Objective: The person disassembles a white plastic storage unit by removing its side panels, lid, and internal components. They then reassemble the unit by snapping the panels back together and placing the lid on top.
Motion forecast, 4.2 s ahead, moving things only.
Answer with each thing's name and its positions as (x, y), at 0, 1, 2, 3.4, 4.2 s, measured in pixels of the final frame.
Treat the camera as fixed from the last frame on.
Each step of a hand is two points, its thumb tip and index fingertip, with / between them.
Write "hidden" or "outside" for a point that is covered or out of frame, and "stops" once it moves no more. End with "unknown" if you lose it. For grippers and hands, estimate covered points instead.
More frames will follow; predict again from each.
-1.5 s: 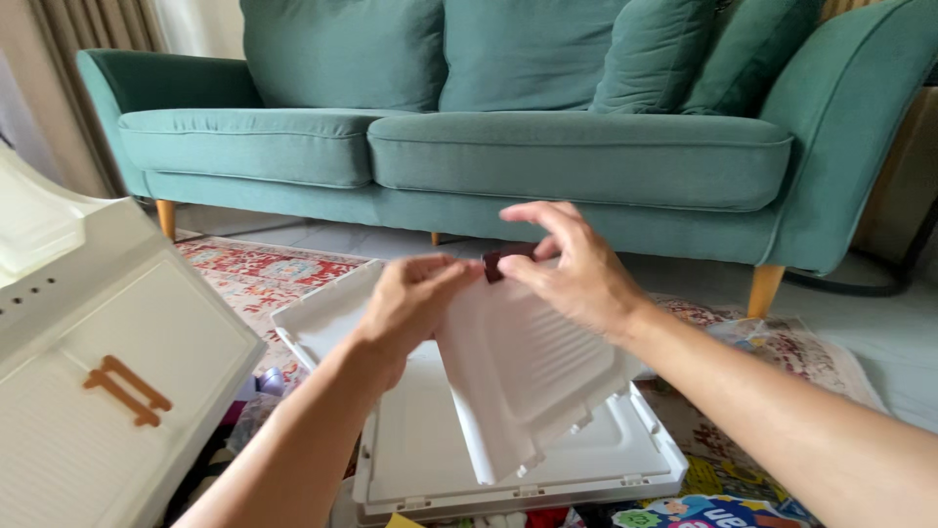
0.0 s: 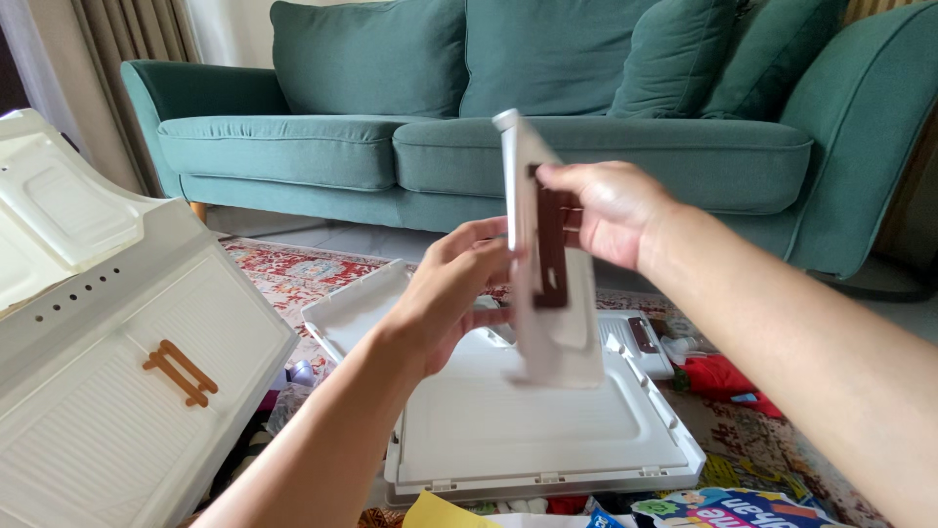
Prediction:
small white side panel with dark brown latch: (550, 257) (510, 292) (618, 301) (613, 328) (613, 328)
left hand: (515, 248)/(515, 232) (426, 254)/(441, 257) (548, 402)/(525, 351) (444, 456)/(420, 398) (417, 374)/(408, 369)
right hand: (544, 168)/(528, 182) (580, 286)/(559, 305) (652, 288)/(651, 293) (609, 414)/(631, 395) (614, 395)/(623, 377)

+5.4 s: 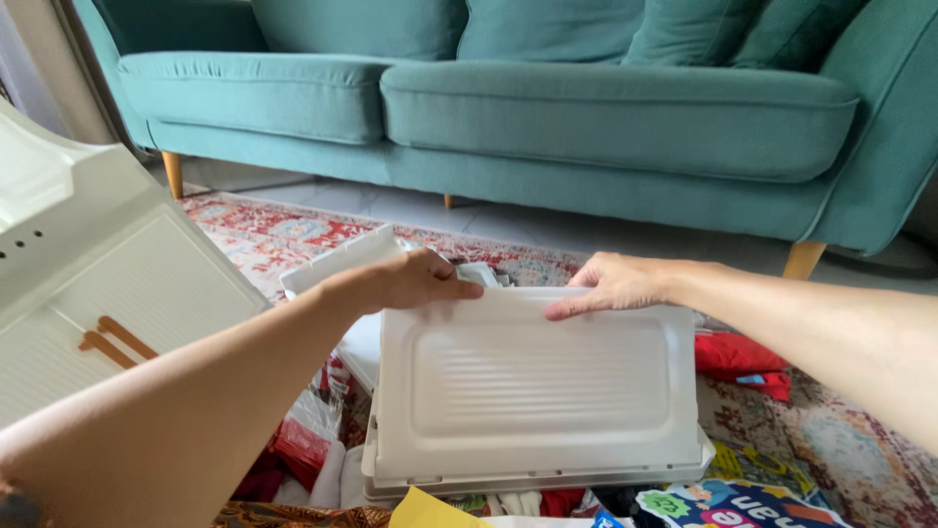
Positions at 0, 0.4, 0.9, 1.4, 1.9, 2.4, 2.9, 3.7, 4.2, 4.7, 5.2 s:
large white ribbed panel: (535, 381) (544, 388) (530, 378) (531, 379) (527, 389) (509, 319) (576, 280) (630, 280) (622, 288) (631, 300) (631, 300)
white door panel with orange handles: hidden hidden hidden hidden hidden (521, 384) (521, 384) (521, 384) (521, 384) (526, 378) (542, 311)
white plastic tray base: (535, 477) (535, 477) (535, 477) (535, 477) (535, 477) (535, 477) (535, 477) (535, 477) (535, 477) (536, 423) (552, 373)
left hand: (479, 295)/(451, 306) (428, 301)/(421, 306) (416, 370)/(421, 380) (401, 364)/(423, 381) (395, 365)/(402, 388) (377, 326)/(393, 342) (423, 312)/(437, 323) (521, 414)/(498, 341) (469, 402)/(437, 343) (412, 362)/(408, 370) (423, 337)/(429, 327)
right hand: (549, 317)/(576, 325) (575, 307)/(577, 323) (585, 305)/(578, 265) (647, 350)/(668, 345) (637, 364)/(643, 383) (647, 297)/(645, 310) (691, 272)/(693, 283) (682, 291)/(687, 303) (656, 310)/(647, 311) (578, 376)/(566, 399) (602, 342)/(584, 375)

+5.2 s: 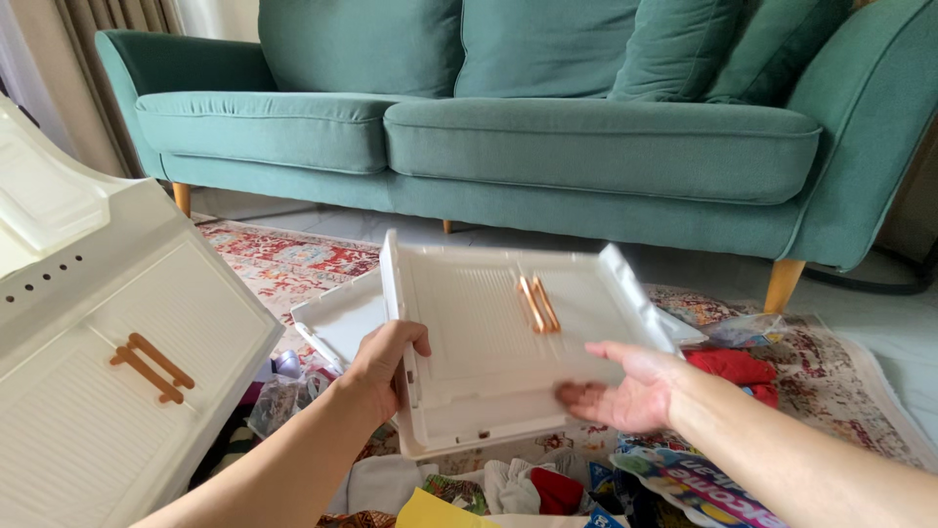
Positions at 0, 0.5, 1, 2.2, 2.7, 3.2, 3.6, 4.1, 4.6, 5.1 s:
white door panel with orange handles: (535, 323) (550, 261) (562, 253) (596, 245) (653, 273) (645, 277) (612, 298) (598, 321) stops
white plastic tray base: (531, 352) (544, 345) (549, 340) (519, 321) (475, 342) (494, 343) (488, 361) (474, 369) (502, 357) (536, 338)
left hand: (424, 343)/(429, 336) (428, 273)/(439, 285) (424, 259)/(438, 264) (420, 283)/(421, 291) (391, 332)/(386, 345) (393, 355)/(404, 363) (366, 365)/(380, 373) (371, 305)/(374, 321) (422, 223)/(407, 238) (461, 159)/(451, 188)
right hand: (588, 348)/(573, 380) (601, 278)/(598, 293) (619, 275)/(614, 283) (642, 267)/(631, 276) (670, 280)/(662, 279) (667, 283)/(658, 288) (664, 304)/(667, 320) (602, 351)/(611, 376) (602, 360)/(611, 383) (593, 370)/(604, 396)

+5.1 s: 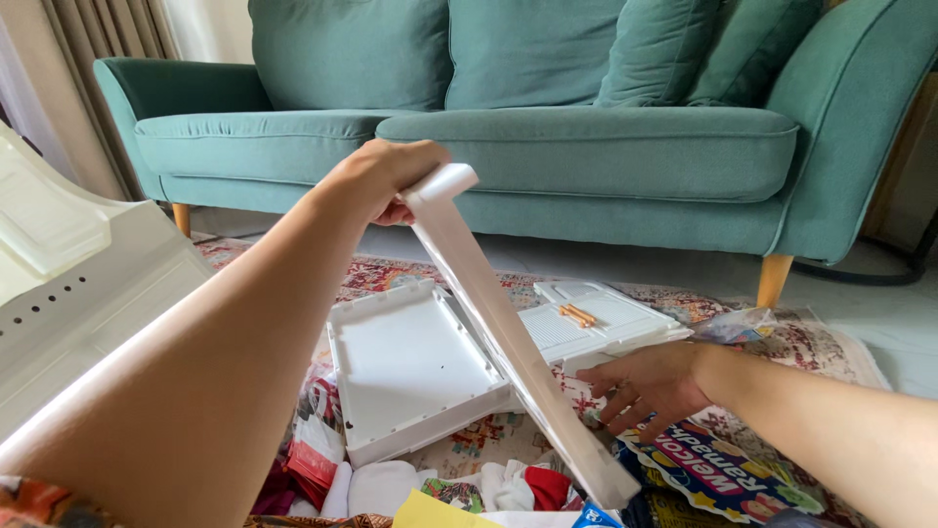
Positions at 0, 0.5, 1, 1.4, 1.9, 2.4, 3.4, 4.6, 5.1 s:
white plastic tray base: (516, 337) (498, 306) (565, 301) (624, 274) (598, 293) (603, 304) stops
black caster wheel: hidden hidden hidden hidden hidden (578, 498) hidden (680, 416) (704, 370)
left hand: (442, 170)/(433, 198) (356, 182)/(362, 229) (421, 319)/(425, 331) (490, 400)/(488, 408) (552, 448)/(548, 424) (549, 527)/(544, 457) outside/(547, 522) unknown
right hand: (583, 370)/(597, 397) (621, 364)/(618, 396) (657, 307)/(660, 310) (670, 282)/(675, 293) (628, 313)/(643, 331) (571, 431)/(557, 417) outside (667, 393)/(667, 407) (724, 337)/(711, 354)

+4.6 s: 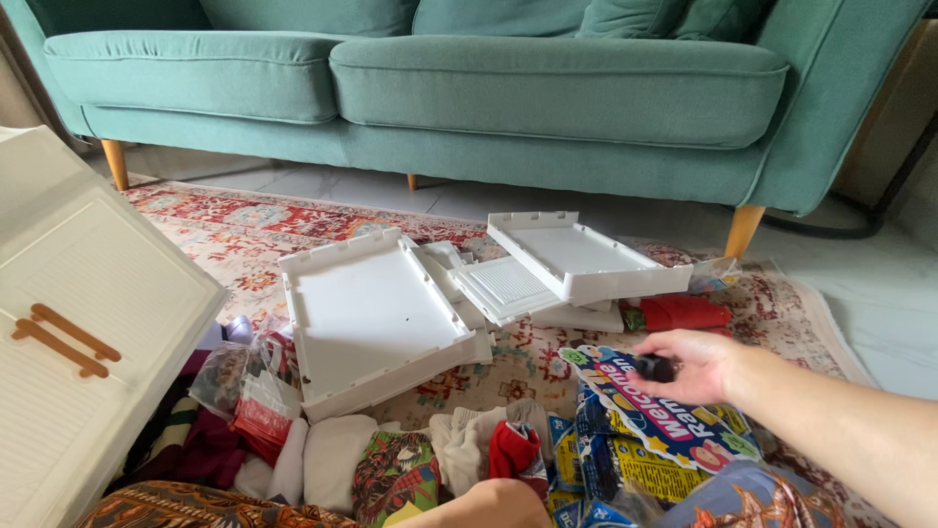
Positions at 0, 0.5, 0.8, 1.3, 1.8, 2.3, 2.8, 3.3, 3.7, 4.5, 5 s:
black caster wheel: (654, 368) (679, 324) hidden hidden hidden (644, 350) stops
black caster wheel: hidden hidden hidden hidden (467, 421) (475, 292) (464, 303) (465, 320) (473, 332) (481, 338) (551, 316)
right hand: (642, 346)/(640, 359) (701, 291)/(685, 307) (666, 289)/(652, 303) (554, 322)/(541, 337) (539, 412)/(531, 416) outside outside outside outside (548, 504)/(546, 518) (595, 296)/(570, 321)

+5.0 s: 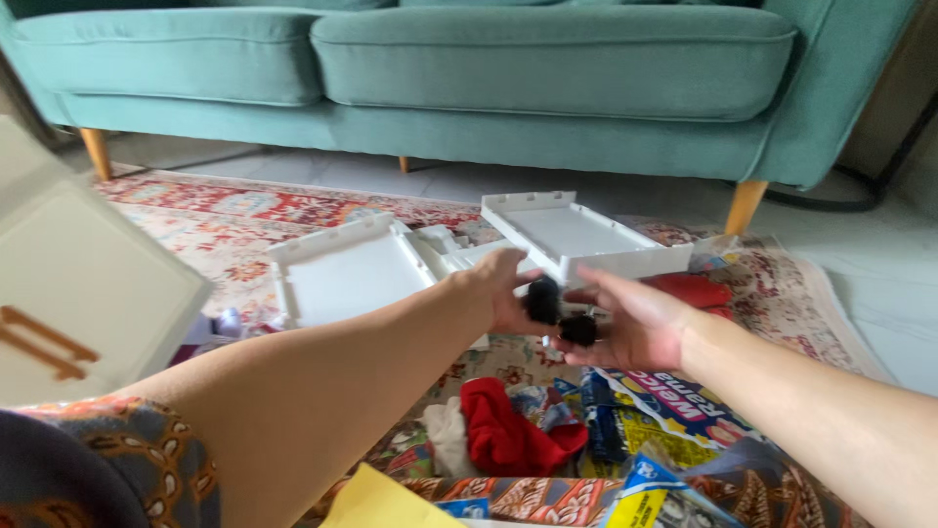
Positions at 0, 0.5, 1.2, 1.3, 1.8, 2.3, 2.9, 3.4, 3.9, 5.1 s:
black caster wheel: (542, 301) (677, 309) (667, 320) (667, 320) (667, 320) (667, 320) (667, 320) hidden hidden hidden
black caster wheel: (579, 330) (623, 332) (671, 334) (677, 334) (677, 334) (677, 334) (677, 334) hidden hidden hidden
colorful Welcome Ramadhan sign: (689, 403) (689, 403) (662, 376) (656, 381) (626, 411) (639, 422) (624, 435) (611, 471) stops
blue and yellow scourer packet: (663, 502) (663, 502) (663, 502) (663, 502) (663, 502) (663, 502) (663, 502) (659, 509) (590, 413) hidden
left hand: (521, 256)/(544, 279) (588, 308)/(580, 317) (584, 342)/(573, 352) (573, 367)/(563, 372) (514, 376)/(502, 376) (546, 423)/(527, 385) (533, 435)/(526, 414) (414, 523)/(429, 502) (366, 514)/(378, 519) outside
right hand: (584, 279)/(560, 305) (666, 280)/(659, 308) (627, 346)/(659, 346) (636, 374)/(657, 368) (639, 430)/(622, 421) (670, 436)/(612, 400) (653, 431)/(612, 367) (636, 475)/(621, 461) (654, 398)/(634, 363) outside

